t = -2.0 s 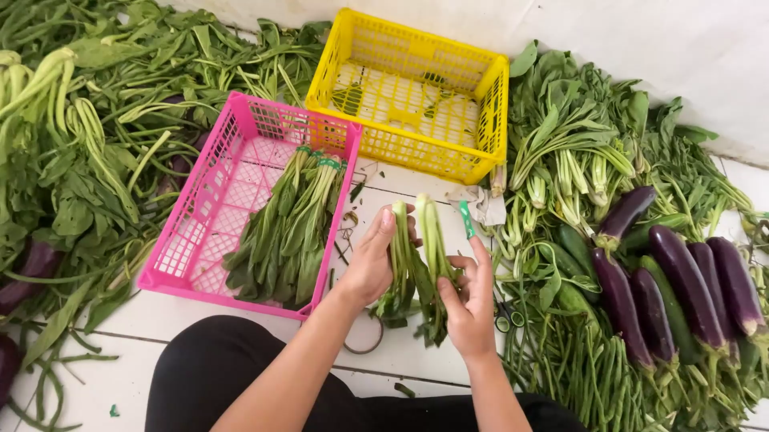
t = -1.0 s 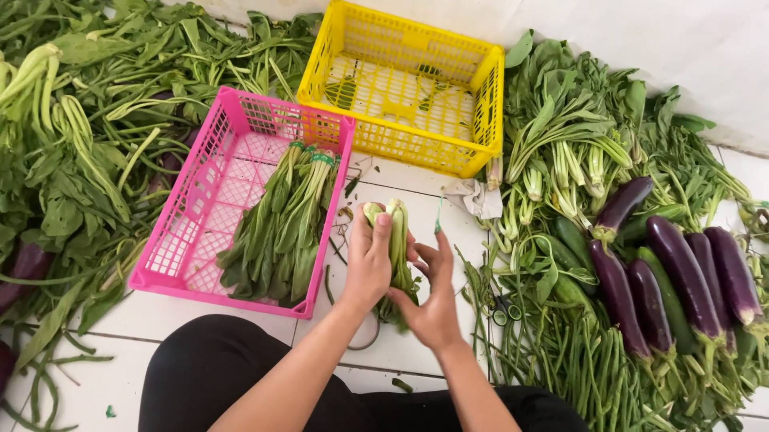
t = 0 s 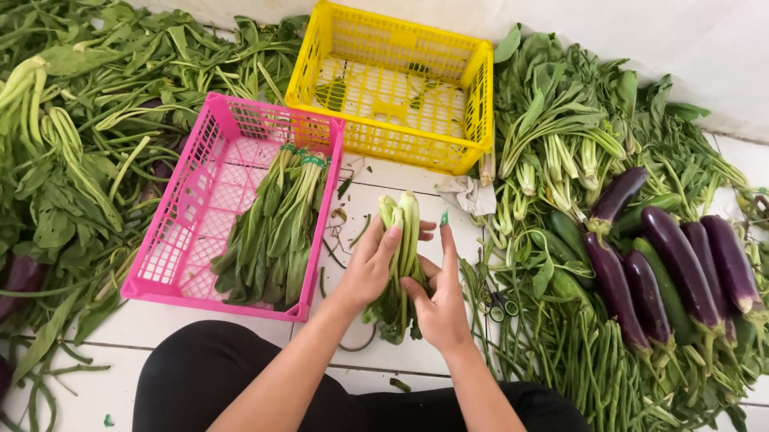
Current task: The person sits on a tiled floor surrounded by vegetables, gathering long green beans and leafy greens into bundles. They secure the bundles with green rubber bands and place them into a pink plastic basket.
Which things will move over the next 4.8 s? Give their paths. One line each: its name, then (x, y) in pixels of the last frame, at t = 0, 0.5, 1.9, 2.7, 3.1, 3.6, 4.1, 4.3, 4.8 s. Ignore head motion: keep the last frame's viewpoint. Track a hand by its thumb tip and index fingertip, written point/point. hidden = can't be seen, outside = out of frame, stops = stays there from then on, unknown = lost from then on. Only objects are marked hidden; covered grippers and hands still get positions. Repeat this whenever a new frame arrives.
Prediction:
bunch of leafy greens: (399, 266) (406, 286) (429, 292) (421, 299) (420, 298) (422, 292) stops
strip of green tape: (445, 218) (481, 207) (506, 213) (424, 257) (434, 250) (438, 252) (429, 255) stops
left hand: (393, 226)/(411, 213) (414, 237)/(431, 236) (449, 279)/(446, 277) (438, 276)/(441, 285) (438, 266)/(441, 276) (412, 242)/(441, 269) (406, 239)/(433, 271) (403, 241)/(427, 270) (399, 238)/(433, 277)
right hand: (408, 279)/(447, 227) (430, 257)/(488, 214) (454, 258)/(508, 217) (450, 261)/(450, 256) (453, 255)/(454, 255) (453, 256)/(451, 255) (445, 257)/(445, 259) (445, 264)/(444, 259) (439, 257)/(440, 254)

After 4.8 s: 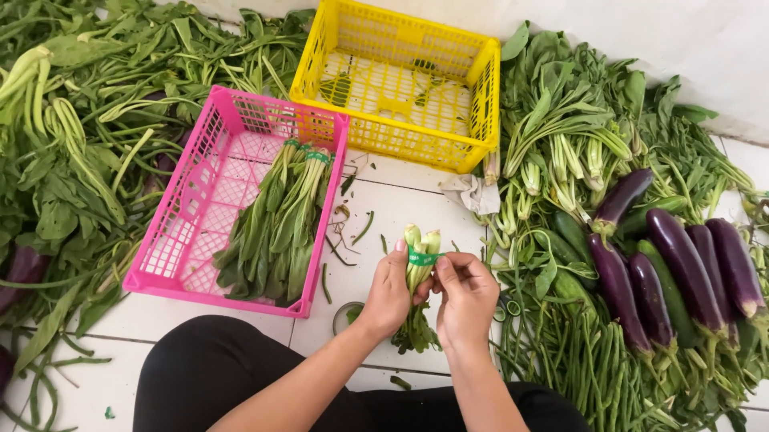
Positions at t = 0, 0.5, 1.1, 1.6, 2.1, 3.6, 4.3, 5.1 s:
bunch of leafy greens: (417, 288) (417, 298) (407, 272) (406, 283) (402, 284) (412, 298) (275, 202) (264, 213)
strip of green tape: (423, 258) (422, 273) (409, 221) (416, 229) (413, 229) (441, 199) (305, 107) (282, 142)
left hand: (397, 238)/(431, 277) (407, 246)/(439, 292) (394, 228)/(427, 227) (397, 225)/(428, 252) (394, 225)/(425, 256) (420, 352)/(398, 270) (253, 276)/(240, 210) (278, 270)/(269, 232)
right hand: (437, 257)/(438, 254) (435, 268)/(432, 246) (395, 283)/(400, 267) (393, 299)/(394, 272) (392, 306)/(391, 273) (423, 249)/(421, 232) (276, 156)/(302, 142) (278, 187)/(300, 176)

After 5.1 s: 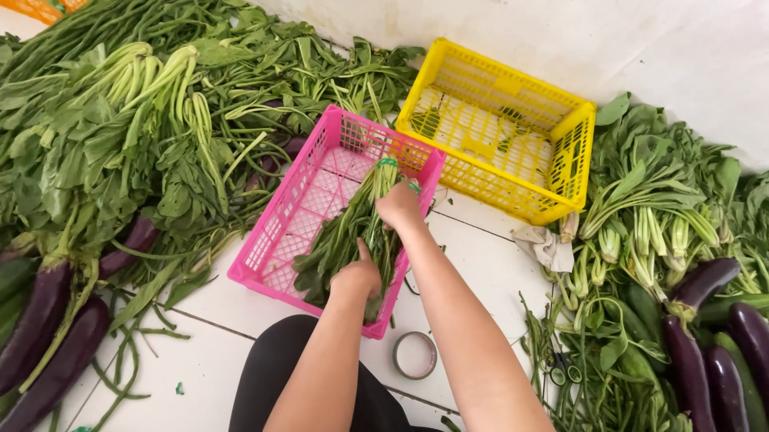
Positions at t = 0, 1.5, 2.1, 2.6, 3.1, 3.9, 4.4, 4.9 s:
left hand: (362, 282)/(357, 244) (385, 230)/(368, 207) (378, 251)/(372, 222) (398, 259)/(400, 234) (403, 286)/(403, 234) (409, 299)/(414, 257) (482, 385)/(484, 382) (475, 367)/(479, 363)
right hand: (375, 204)/(393, 197) (379, 198)/(377, 193) (378, 217)/(381, 205) (460, 282)/(450, 263) (519, 381)/(514, 366) (505, 399)/(501, 384) (507, 378)/(504, 373) (504, 363)/(505, 374)

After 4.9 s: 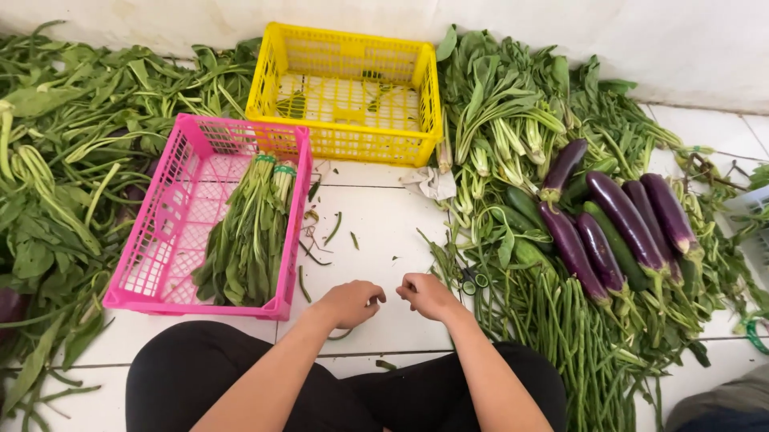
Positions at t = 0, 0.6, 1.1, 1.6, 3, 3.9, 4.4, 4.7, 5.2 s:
long green bean: hidden hidden hidden hidden (392, 269) (380, 260) (359, 276) (359, 273) (355, 280)
left hand: (373, 306)/(380, 302) (375, 309)/(380, 303) (376, 310)/(382, 304) (379, 307)/(384, 302) (397, 304)/(399, 298) (365, 289)/(376, 286) (344, 307)/(344, 308) (351, 299)/(343, 292) (327, 298)/(331, 289)
right hand: (400, 293)/(404, 302) (409, 290)/(406, 296) (474, 281)/(474, 273) (543, 315)/(557, 308) (384, 218)/(389, 203) (366, 196)/(373, 179) (356, 210)/(361, 198) stops

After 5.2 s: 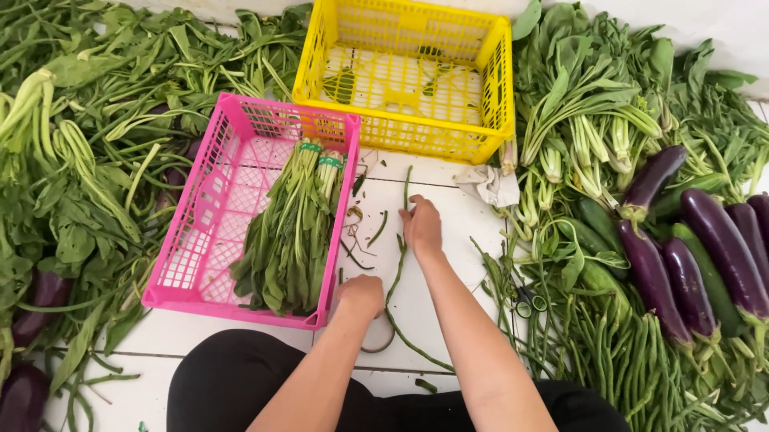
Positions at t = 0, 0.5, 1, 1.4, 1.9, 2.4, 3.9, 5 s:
roll of tape: (374, 331) (347, 295) (357, 279) (356, 271) (361, 275) stops
long green bean: hidden hidden hidden hidden hidden hidden (400, 240) (411, 278)
left hand: (366, 304)/(369, 294) (368, 284)/(370, 264) (379, 289)/(377, 273) (392, 291)/(383, 259) (402, 298)/(398, 292) (414, 307)/(414, 296) (405, 295)/(411, 261) (409, 342)/(407, 342)
right hand: (403, 211)/(412, 202) (419, 227)/(419, 219) (399, 315)/(408, 285) (405, 322)/(407, 301) (534, 310)/(546, 304) (608, 357)/(606, 364) (431, 155)/(439, 148) (415, 203)/(415, 184)

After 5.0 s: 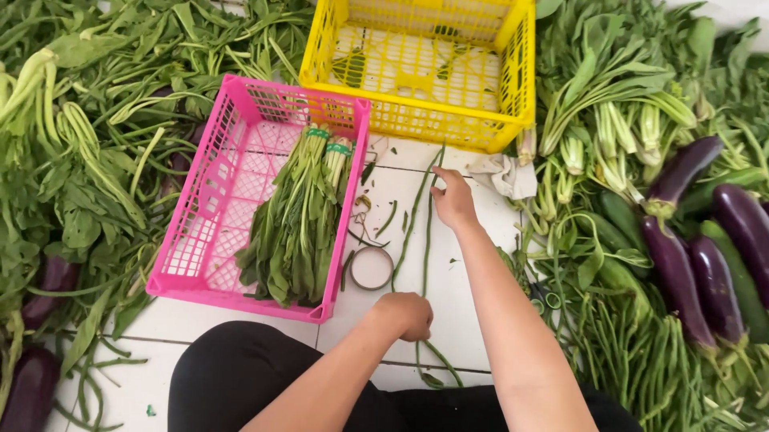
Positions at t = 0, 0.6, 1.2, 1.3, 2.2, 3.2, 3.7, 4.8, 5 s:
left hand: (421, 332)/(419, 332) (425, 340)/(420, 331) (431, 311)/(432, 307) (434, 311)/(436, 305) (427, 307)/(428, 297) (454, 315)/(463, 288) (435, 313)/(431, 309) (437, 299)/(426, 291) (437, 302)/(429, 292)
right hand: (432, 190)/(433, 170) (427, 198)/(433, 176) (445, 222)/(447, 205) (468, 239)/(469, 223) (628, 368)/(637, 364) (445, 207)/(451, 198) (453, 175)/(458, 176) (436, 191)/(438, 193) (466, 211)/(468, 212)

